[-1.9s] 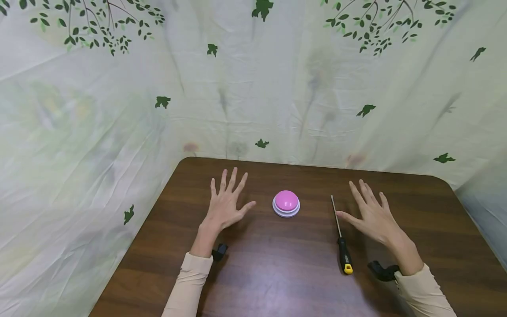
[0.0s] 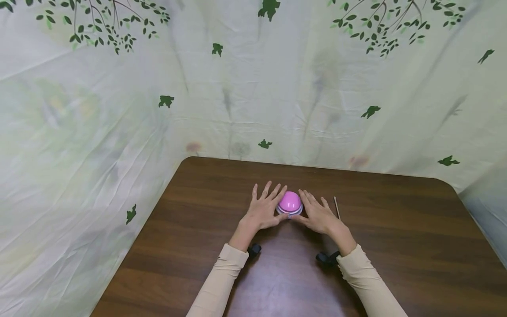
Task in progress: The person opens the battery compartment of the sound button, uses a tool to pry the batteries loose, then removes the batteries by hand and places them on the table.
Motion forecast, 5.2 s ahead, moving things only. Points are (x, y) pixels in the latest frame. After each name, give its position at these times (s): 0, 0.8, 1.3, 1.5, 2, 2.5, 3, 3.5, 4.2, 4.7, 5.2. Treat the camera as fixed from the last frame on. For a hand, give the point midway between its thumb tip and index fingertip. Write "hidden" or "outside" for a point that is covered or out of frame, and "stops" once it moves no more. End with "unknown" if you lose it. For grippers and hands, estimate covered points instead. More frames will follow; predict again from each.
pink and white sound button: (290, 203) (290, 204) (293, 197) (295, 194) (299, 200) (297, 196) (299, 191) (306, 192) stops
left hand: (280, 200) (280, 201) (282, 192) (284, 189) (285, 187) (281, 184) (280, 180) (288, 184) (294, 191) (292, 192) (297, 194)
right hand: (288, 202) (288, 202) (289, 196) (291, 194) (300, 190) (301, 187) (297, 189) (296, 192) (299, 193) (299, 194) (303, 195)

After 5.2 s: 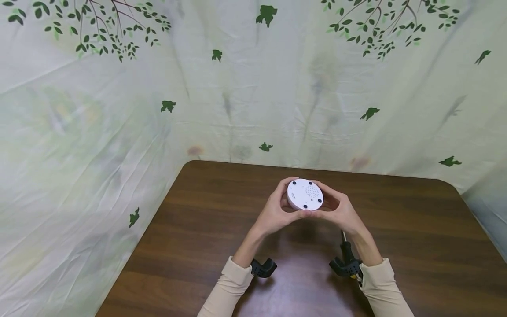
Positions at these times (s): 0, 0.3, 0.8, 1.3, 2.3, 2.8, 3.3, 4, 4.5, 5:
pink and white sound button: (304, 195) (307, 199) (303, 198) (308, 204) (296, 198) (294, 199) (293, 200) (292, 208) (292, 213) (294, 214)
white battery cover: (299, 196) (302, 200) (299, 201) (305, 208) (298, 204) (296, 204) hidden hidden hidden hidden
left hand: (297, 195) (300, 199) (294, 199) (299, 205) (293, 199) (290, 199) (290, 200) (289, 209) (290, 215) (288, 217)
right hand: (303, 196) (307, 199) (303, 198) (305, 204) (295, 207) (291, 210) (290, 208) (291, 213) (292, 218) (286, 222)

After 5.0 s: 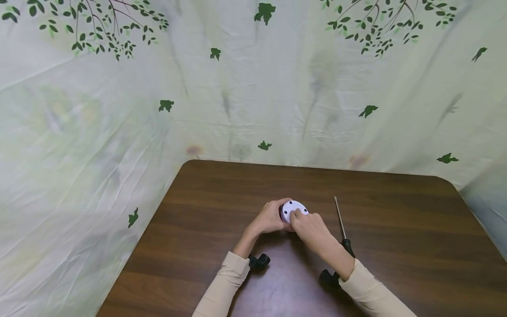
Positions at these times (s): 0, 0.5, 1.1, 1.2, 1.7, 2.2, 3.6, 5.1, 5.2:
white battery cover: hidden hidden (295, 219) (293, 219) (295, 220) (320, 203) (326, 201) stops
black and yellow screwdriver: (345, 242) (345, 242) (345, 242) (345, 242) (345, 242) (345, 242) (345, 242) (398, 210) (393, 209)
right hand: (286, 220) (288, 220) (288, 226) (288, 226) (289, 222) (313, 206) (342, 227) (403, 221) (401, 219)

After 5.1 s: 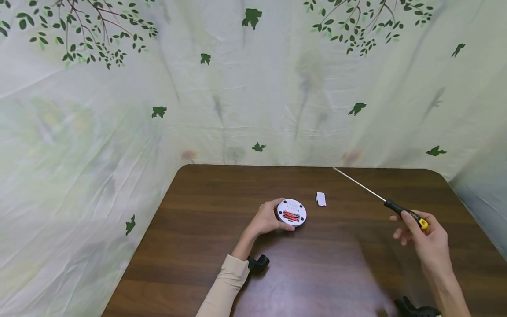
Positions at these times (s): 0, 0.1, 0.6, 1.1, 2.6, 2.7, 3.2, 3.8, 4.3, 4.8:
black and yellow screwdriver: (388, 203) (383, 203) (356, 216) (353, 211) (354, 224) (356, 223) (352, 218) (352, 218) (350, 225) (353, 225)
right hand: (394, 214) (392, 212) (364, 217) (360, 210) (362, 227) (363, 226) (358, 217) (358, 217) (358, 227) (361, 226)

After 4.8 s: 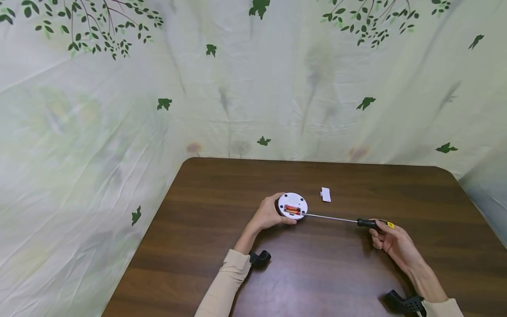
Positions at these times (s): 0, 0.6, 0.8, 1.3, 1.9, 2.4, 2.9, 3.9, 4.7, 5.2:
black and yellow screwdriver: (359, 222) (387, 214) (390, 217) (377, 222) (366, 230) stops
right hand: (367, 224) (394, 221) (397, 224) (374, 233) (364, 242) (318, 213) (293, 207) stops

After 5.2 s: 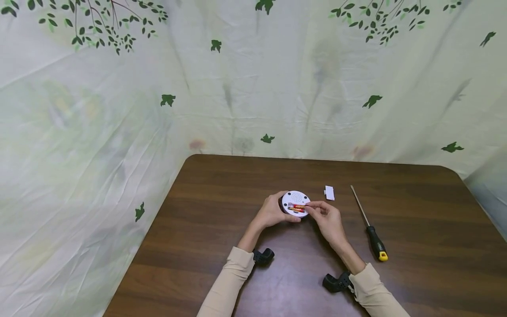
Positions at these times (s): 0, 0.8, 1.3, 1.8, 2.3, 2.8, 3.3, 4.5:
red and orange battery: (300, 207) (384, 182) (410, 198) (405, 200) stops
right hand: (298, 206) (381, 185) (405, 200) (396, 204) (396, 203) (341, 199) (294, 211) unknown

